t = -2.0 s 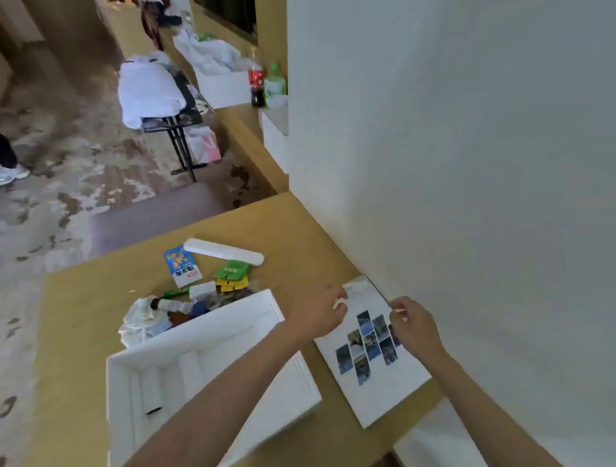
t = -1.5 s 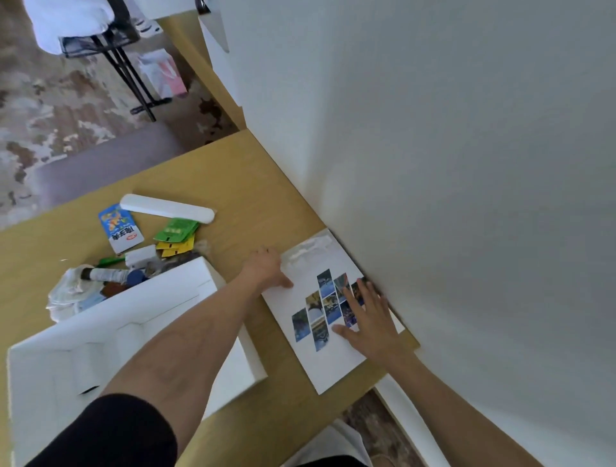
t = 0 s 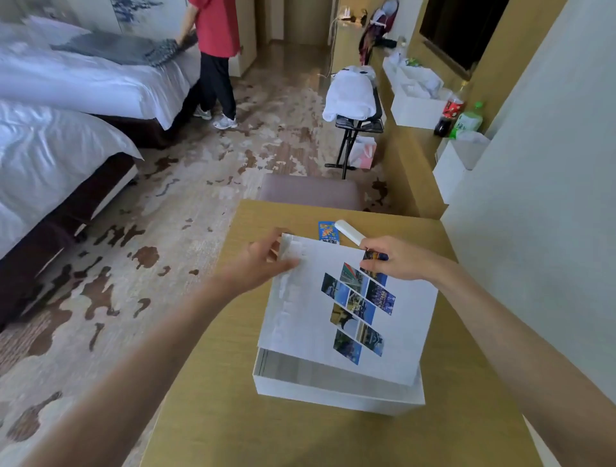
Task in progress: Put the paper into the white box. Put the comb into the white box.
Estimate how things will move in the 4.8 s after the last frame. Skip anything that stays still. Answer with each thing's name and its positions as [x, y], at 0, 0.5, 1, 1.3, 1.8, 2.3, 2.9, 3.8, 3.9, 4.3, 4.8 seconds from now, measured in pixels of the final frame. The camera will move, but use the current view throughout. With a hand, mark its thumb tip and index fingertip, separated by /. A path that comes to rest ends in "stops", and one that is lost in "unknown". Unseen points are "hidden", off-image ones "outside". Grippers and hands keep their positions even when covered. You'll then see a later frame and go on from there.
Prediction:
white paper with photo collage: [350, 310] [345, 337] [339, 347] [340, 347] [340, 351] stops
black comb with bunch of keys: [325, 273] [325, 273] [325, 273] [325, 273] [325, 273] [325, 273] [323, 279] [365, 240] [364, 252] [355, 320] [326, 335]
light blue charger: hidden hidden hidden hidden [304, 271] [304, 271] [310, 272] [312, 240] [309, 248] [301, 303] [290, 375]
left hand: [298, 261]/[294, 237] [281, 293]/[305, 279] [280, 303]/[302, 284] [302, 323]/[319, 294] [307, 368]/[312, 318] [290, 245]/[300, 244] [311, 274]/[311, 266] [309, 241]/[308, 228] [307, 246]/[308, 234] [305, 331]/[319, 312] [282, 372]/[298, 363]
right hand: [358, 263]/[357, 263] [348, 297]/[349, 296] [356, 319]/[358, 308] [359, 327]/[346, 294] [356, 363]/[343, 329] [339, 264]/[336, 256] [333, 278]/[327, 272] [392, 249]/[383, 235] [391, 260]/[382, 249] [384, 309]/[375, 309] [354, 334]/[343, 330]

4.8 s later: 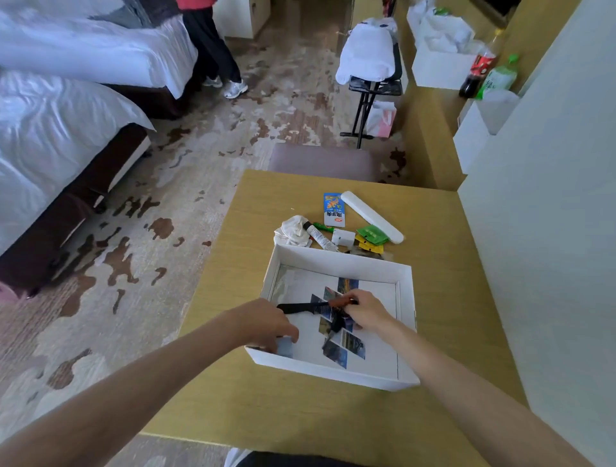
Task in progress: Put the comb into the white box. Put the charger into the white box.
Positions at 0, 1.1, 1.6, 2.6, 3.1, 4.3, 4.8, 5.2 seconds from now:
white charger: [343, 238] [343, 238] [343, 238] [346, 223] [348, 224] [312, 349] [305, 354] [305, 354]
light blue charger: [283, 265] [283, 265] [283, 265] [283, 265] [286, 250] [286, 285] [292, 296] [328, 339]
left hand: [274, 343]/[292, 335] [271, 334]/[289, 345] [300, 241]/[308, 239] [297, 256]/[303, 249] [282, 250]/[288, 240] [286, 295]/[283, 278] [291, 303]/[290, 285] [324, 344]/[333, 327]
right hand: [351, 309]/[340, 304] [337, 305]/[332, 303] [360, 241]/[352, 240] [343, 224]/[349, 220] [347, 223]/[350, 219] [309, 362]/[313, 344] [313, 335]/[316, 320] [336, 338]/[338, 332]

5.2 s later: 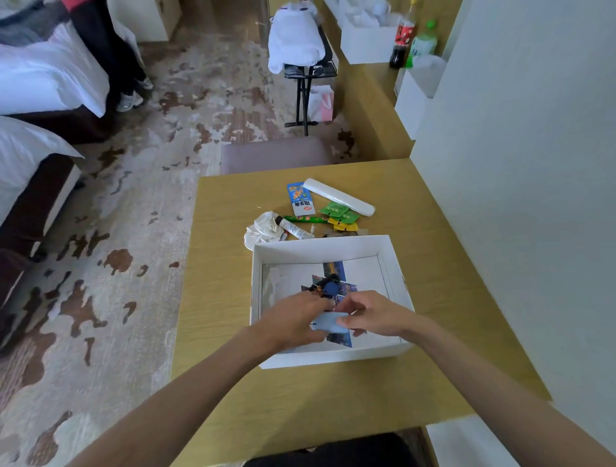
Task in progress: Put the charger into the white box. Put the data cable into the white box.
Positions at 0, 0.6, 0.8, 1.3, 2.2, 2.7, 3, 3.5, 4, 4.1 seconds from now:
light blue charger: [330, 323] [341, 341] stops
coiled white data cable: hidden hidden hidden hidden hidden [313, 239] [311, 232] [352, 193] [369, 204] [368, 206]
left hand: [328, 329]/[332, 310] [306, 343]/[309, 332] [305, 343]/[306, 334] [306, 346]/[305, 336] [287, 226]/[292, 227] [286, 236]/[288, 237] [293, 239]/[290, 240] [311, 252]/[307, 250] [314, 248]/[313, 243] [308, 250]/[312, 248]
right hand: [337, 319]/[338, 314] [349, 335]/[343, 332] [349, 335]/[341, 333] [347, 334]/[336, 333] [338, 220]/[334, 219] [315, 245]/[319, 239] [315, 236]/[313, 229] [351, 193]/[349, 190] [369, 199]/[364, 200] [366, 202]/[361, 202]

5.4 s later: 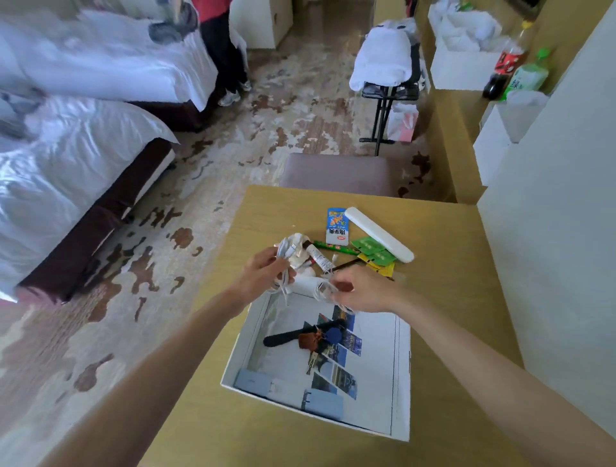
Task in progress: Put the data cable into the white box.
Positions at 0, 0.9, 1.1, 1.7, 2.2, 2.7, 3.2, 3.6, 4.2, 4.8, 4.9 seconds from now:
coiled white data cable: [325, 290] [329, 304] [328, 299] [340, 320] [335, 338] [329, 317] [336, 315] [335, 315] [331, 317] [333, 323] [334, 325]
thin white data cable: [285, 270] [297, 299] [309, 294] [319, 312] [333, 313] [309, 307] [316, 309] [319, 307] [318, 307] [333, 307] [336, 307]
left hand: [287, 262]/[290, 266] [293, 305]/[298, 292] [307, 299]/[317, 284] [312, 308]/[315, 318] [331, 302]/[329, 304] [298, 292]/[308, 294] [310, 316]/[313, 306] [310, 308]/[310, 304] [313, 310]/[315, 297] [332, 301]/[330, 301] [334, 303]/[332, 302]
right hand: [325, 293]/[339, 302] [337, 311]/[329, 291] [321, 319]/[320, 275] [334, 337]/[332, 318] [343, 351]/[343, 334] [326, 328]/[326, 316] [336, 326]/[338, 310] [334, 323]/[336, 314] [337, 315]/[333, 301] [337, 310]/[339, 308] [337, 310]/[339, 311]

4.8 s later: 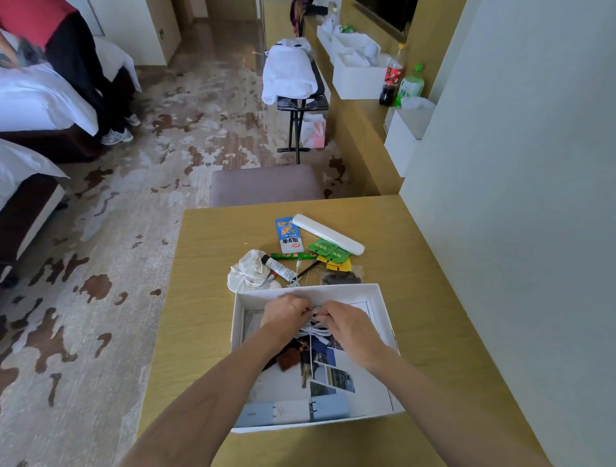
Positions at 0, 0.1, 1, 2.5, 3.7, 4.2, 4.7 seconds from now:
thick coiled white data cable: hidden hidden hidden [345, 252] [332, 374] [313, 348] [303, 329]
round white earbud case: hidden hidden hidden [276, 294] [294, 349] [283, 356] [281, 363]
left hand: [311, 307]/[307, 308] [313, 309]/[310, 309] [272, 287]/[279, 280] [271, 294]/[272, 294] [293, 362]/[298, 350] [291, 384]/[286, 358] [276, 375]/[281, 365]
right hand: [320, 314]/[321, 312] [321, 314]/[321, 315] [316, 279]/[316, 285] [341, 243]/[331, 248] [351, 378]/[345, 359] [317, 364]/[314, 342] [307, 343]/[303, 325]

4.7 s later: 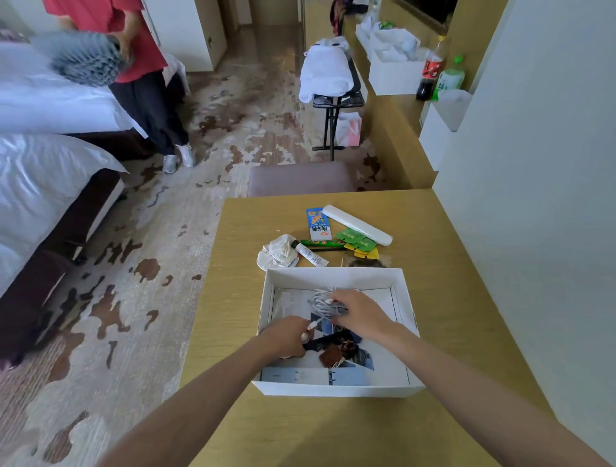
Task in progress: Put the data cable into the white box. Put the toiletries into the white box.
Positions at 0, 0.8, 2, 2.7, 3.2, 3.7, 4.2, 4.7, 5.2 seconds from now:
thick coiled white data cable: [326, 306] [330, 322] stops
round white earbud case: [304, 336] [300, 325] [302, 355] stops
white tube with black cap: [309, 253] [309, 253] [309, 253] [308, 248] [352, 265] [332, 360] [340, 362] stops
crumpled white cloth: [279, 252] [279, 252] [279, 252] [282, 253] [295, 258] [294, 300] [301, 289] [300, 303] [290, 305]
left hand: [299, 346]/[304, 337] [297, 331]/[298, 321] [270, 249]/[278, 247] [282, 246]/[276, 239] [290, 253]/[290, 250] [290, 292]/[288, 287] [288, 283]/[302, 269] [258, 261]/[269, 254] [255, 255]/[254, 245]
right hand: [329, 319]/[326, 303] [354, 326]/[341, 318] [332, 251]/[328, 250] [307, 256]/[316, 252] [349, 274]/[350, 274] [347, 346]/[340, 345] [305, 288]/[306, 276] [305, 303]/[304, 299] [289, 293]/[307, 279]

